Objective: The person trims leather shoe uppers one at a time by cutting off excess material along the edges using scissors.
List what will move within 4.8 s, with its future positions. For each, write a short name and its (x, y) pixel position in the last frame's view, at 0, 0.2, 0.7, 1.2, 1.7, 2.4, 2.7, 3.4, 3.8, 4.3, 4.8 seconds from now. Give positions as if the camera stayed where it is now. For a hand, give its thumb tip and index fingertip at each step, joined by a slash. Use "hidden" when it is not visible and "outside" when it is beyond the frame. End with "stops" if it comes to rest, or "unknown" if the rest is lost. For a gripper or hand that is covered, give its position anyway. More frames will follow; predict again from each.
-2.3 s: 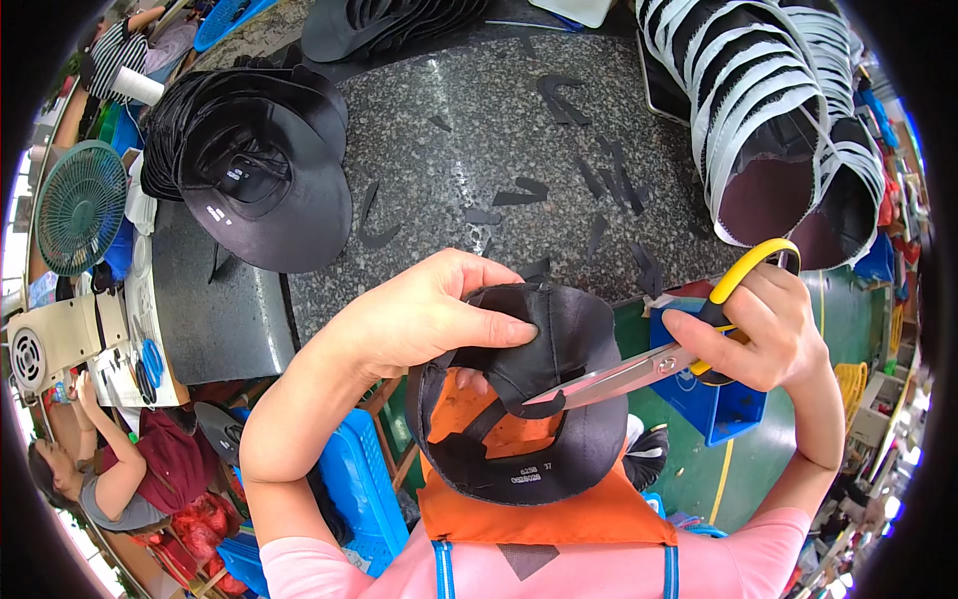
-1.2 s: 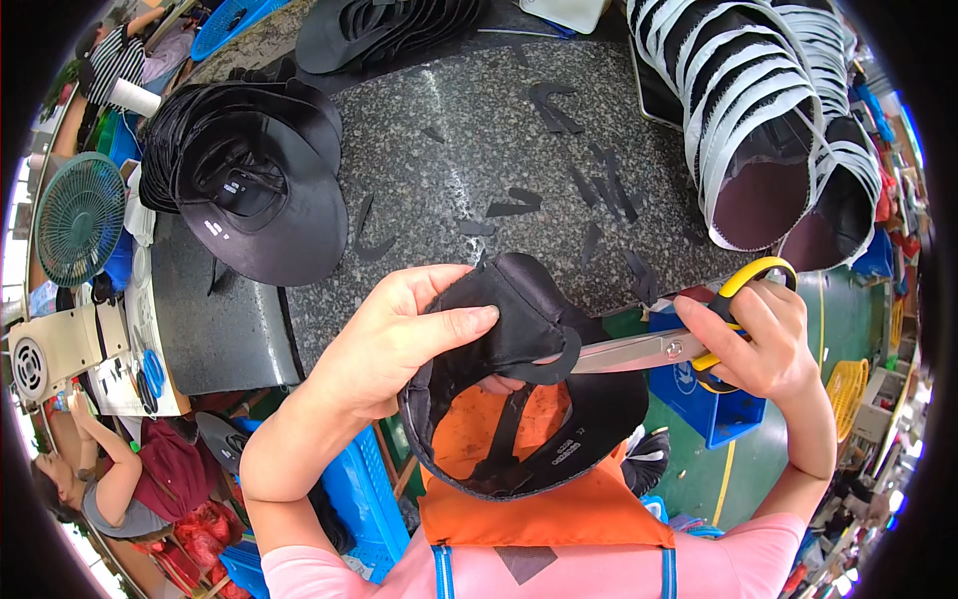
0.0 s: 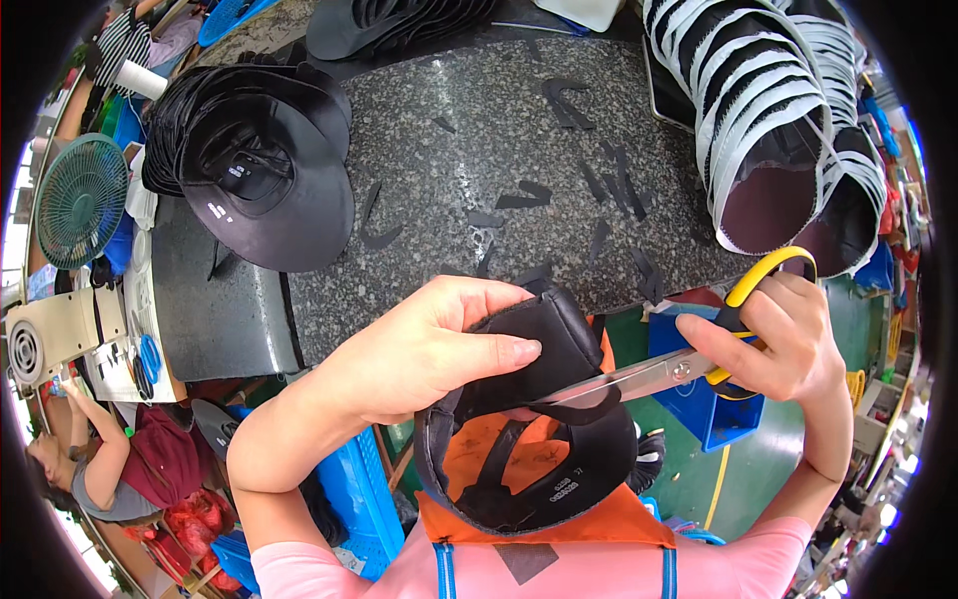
yellow-handled scissors: (680, 368) (672, 374) (667, 396) (609, 246) (595, 192) (570, 291) (554, 302) (593, 301) (614, 297) (616, 290) (606, 299)
black leather shoe upper: (530, 407) (528, 414) (526, 419) (514, 399) (506, 246) (514, 250) (505, 251) (509, 262) (503, 256) (497, 249) (499, 257)
left hand: (537, 349)/(564, 332) (544, 353)/(574, 334) (551, 367)/(579, 351) (533, 348)/(558, 315) (429, 249)/(383, 203) (454, 268)/(469, 235) (433, 275)/(448, 234) (437, 298)/(429, 252) (453, 297)/(451, 251) (459, 307)/(450, 255) (450, 311)/(444, 266)
right hand: (722, 355)/(689, 317) (722, 357)/(682, 323) (704, 371)/(672, 346) (602, 331)/(575, 247) (582, 225)/(578, 171) (566, 342)/(595, 280) (556, 351)/(579, 283) (595, 352)/(616, 283) (639, 346)/(648, 277) (656, 327)/(645, 267) (646, 323)/(630, 265)

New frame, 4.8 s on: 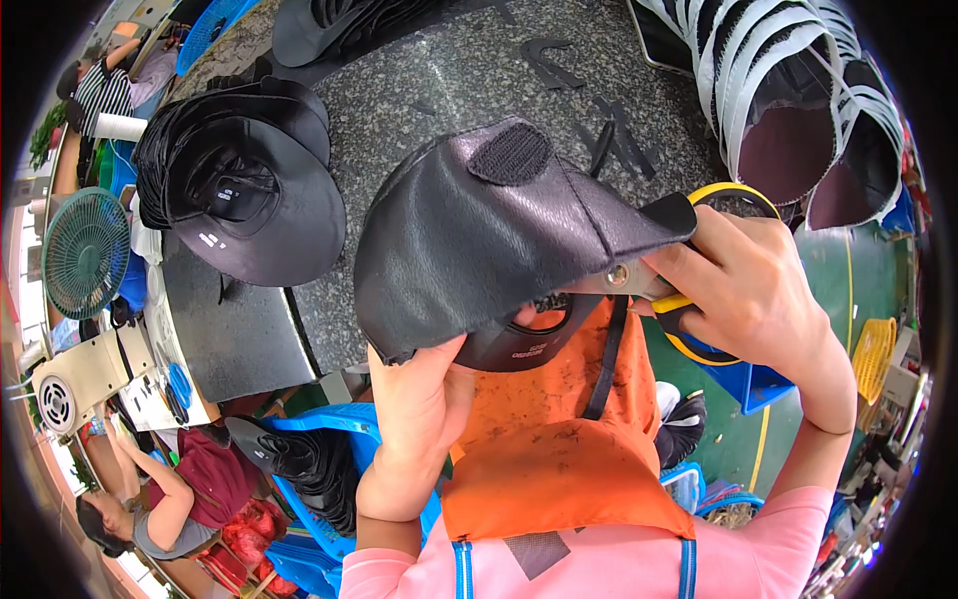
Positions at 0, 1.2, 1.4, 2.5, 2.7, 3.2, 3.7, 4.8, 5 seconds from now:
yellow-handled scissors: (618, 276) (625, 314) (617, 314) (589, 269) (621, 284) (622, 275) (628, 287) (623, 246) (618, 243)
black leather shoe upper: (494, 243) (490, 272) (489, 270) (516, 236) (521, 240) (527, 251) (535, 253) (263, 203) (274, 195)
left hand: (447, 308)/(437, 260) (420, 318)/(411, 269) (416, 310)/(407, 262) (471, 287)/(444, 222) (465, 280)/(448, 232) (429, 271)/(472, 265) (451, 302)/(480, 278) (227, 239)/(168, 257) (215, 193)/(160, 171)
right hand: (666, 297)/(640, 235) (666, 320)/(656, 285) (636, 314)/(624, 266) (622, 319)/(619, 250) (648, 320)/(639, 253) (648, 305)/(636, 230) (671, 317)/(643, 242) (627, 276)/(623, 217) (619, 274)/(616, 217)

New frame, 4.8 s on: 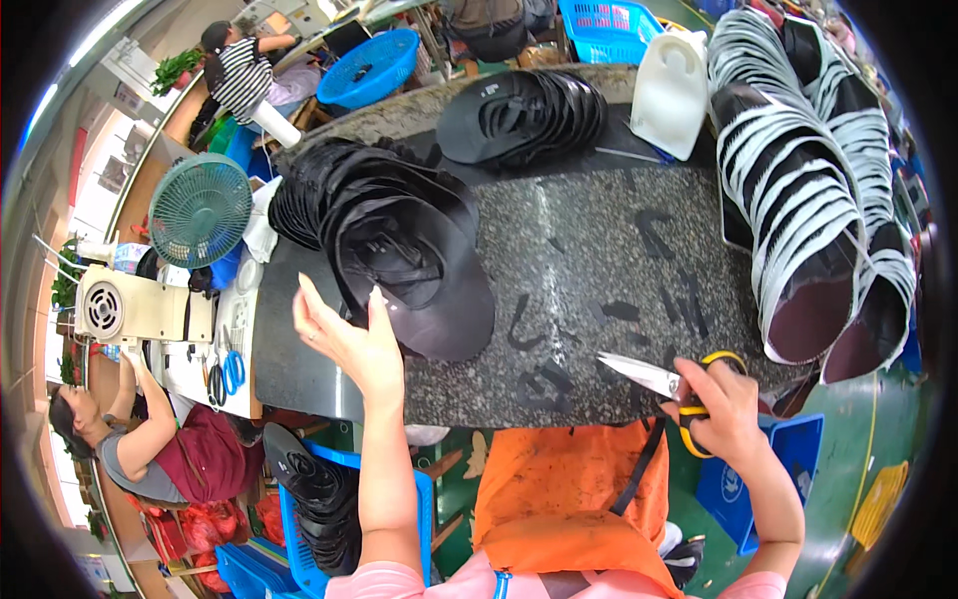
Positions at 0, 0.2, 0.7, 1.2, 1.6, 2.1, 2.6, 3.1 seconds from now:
yellow-handled scissors: (674, 385) (671, 382) (668, 374) (682, 348) (691, 335) (724, 363) (723, 370) (716, 378)
black leather shoe upper: (413, 270) (415, 264) (415, 225) (444, 241) stops
stack of black leather shoe uppers: (521, 118) (521, 118) (521, 118) (521, 118) (541, 130) (617, 185) (639, 218) (656, 234)
left hand: (372, 284)/(310, 271) (362, 237)/(322, 193) (341, 191)/(343, 148) (559, 102)/(591, 89) (562, 91)/(578, 93) (570, 108)/(584, 81) (606, 144)/(618, 126) (631, 156)/(652, 135)
right hand: (671, 408)/(680, 364) (665, 406)/(674, 363) (671, 404)/(681, 364) (671, 375)/(694, 337) (676, 351)/(711, 318) (695, 364)/(730, 342) (696, 378)/(731, 355) (693, 388)/(726, 361)

